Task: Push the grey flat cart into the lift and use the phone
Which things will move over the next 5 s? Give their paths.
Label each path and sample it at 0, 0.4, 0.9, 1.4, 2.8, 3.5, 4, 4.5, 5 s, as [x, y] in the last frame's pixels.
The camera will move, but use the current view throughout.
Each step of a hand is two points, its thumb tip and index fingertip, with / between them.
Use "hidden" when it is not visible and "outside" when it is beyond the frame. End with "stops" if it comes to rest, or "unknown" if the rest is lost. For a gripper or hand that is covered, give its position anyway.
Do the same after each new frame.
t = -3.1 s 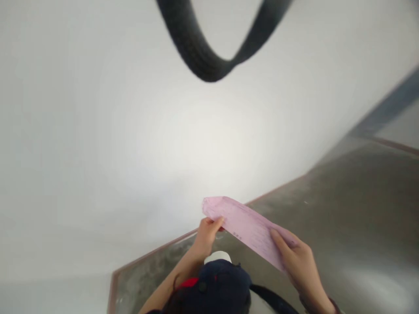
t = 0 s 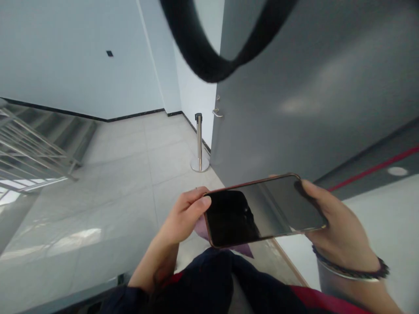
pink paper slip: [219, 246] [209, 165] [184, 128] [136, 108] [109, 93] [111, 93] [109, 92] [107, 91] [104, 94]
black smartphone: [263, 211] [218, 130] [180, 112] [137, 98] [113, 86] [113, 85] [111, 85] [110, 85] [107, 86]
left hand: [211, 199]/[211, 211] [200, 150]/[208, 153] [178, 123]/[183, 132] [134, 103]/[140, 109] [111, 91]/[113, 93] [110, 90]/[113, 94] [107, 90]/[111, 93] [107, 88]/[110, 92] [106, 92]/[107, 94]
right hand: [300, 191]/[283, 184] [228, 126]/[206, 121] [184, 102]/[170, 108] [140, 91]/[129, 98] [116, 82]/[110, 85] [115, 81]/[110, 83] [114, 81]/[107, 83] [113, 80]/[107, 82] [110, 82]/[103, 81]

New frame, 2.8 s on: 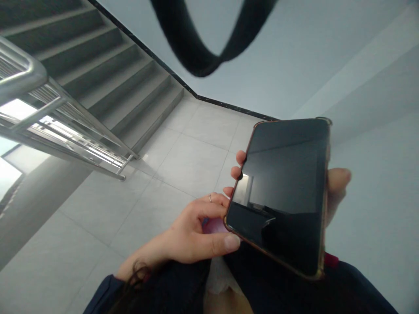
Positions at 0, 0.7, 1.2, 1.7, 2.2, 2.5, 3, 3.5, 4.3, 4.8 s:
pink paper slip: [215, 227] [226, 238] [222, 240] [216, 259] [180, 253] [183, 248] [194, 257] [214, 269] [214, 193] [164, 110]
black smartphone: [282, 190] [286, 185] [275, 198] [281, 221] [242, 228] [256, 228] [275, 251] [273, 246] [251, 149] [188, 50]
left hand: [241, 245]/[243, 237] [240, 224]/[232, 231] [223, 240]/[228, 234] [231, 267]/[231, 262] [197, 266]/[201, 261] [202, 260]/[202, 255] [203, 267]/[210, 272] [206, 259]/[220, 267] [212, 177]/[219, 192] [161, 90]/[172, 115]
right hand: [341, 170]/[257, 154] [350, 176]/[271, 137] [338, 175]/[247, 149] [359, 200]/[256, 137] [314, 219]/[238, 138] unknown

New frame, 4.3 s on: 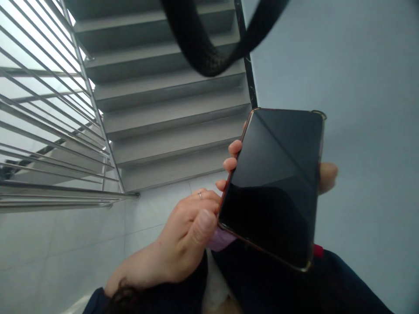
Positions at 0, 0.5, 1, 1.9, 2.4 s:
pink paper slip: [221, 238] [177, 129] [174, 100] [197, 106] [169, 142]
black smartphone: [275, 183] [209, 81] [197, 62] [232, 36] [228, 71]
left hand: [221, 213]/[227, 237] [178, 110]/[184, 135] [176, 87]/[182, 104] [187, 96]/[186, 110] [162, 134]/[161, 144]
right hand: [333, 165]/[258, 131] [237, 57]/[192, 64] [211, 39]/[186, 49] [248, 30]/[216, 39] [245, 58]/[212, 67]

